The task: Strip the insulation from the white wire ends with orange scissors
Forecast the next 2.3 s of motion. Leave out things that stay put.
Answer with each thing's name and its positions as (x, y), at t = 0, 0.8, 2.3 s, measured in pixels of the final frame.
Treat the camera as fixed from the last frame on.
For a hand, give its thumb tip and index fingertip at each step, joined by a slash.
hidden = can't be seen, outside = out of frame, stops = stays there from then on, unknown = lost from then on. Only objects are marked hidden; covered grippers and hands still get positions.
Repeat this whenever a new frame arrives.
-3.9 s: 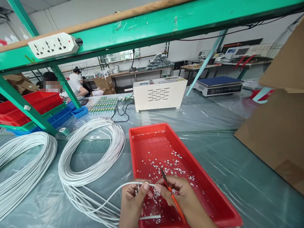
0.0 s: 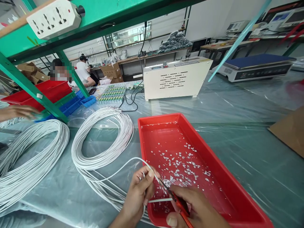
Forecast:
orange-handled scissors: hidden (181, 199) (188, 199)
white wire: (136, 158) (127, 167) (134, 166)
left hand: (151, 169)/(158, 178) (157, 180)/(163, 183) (159, 177)/(163, 178)

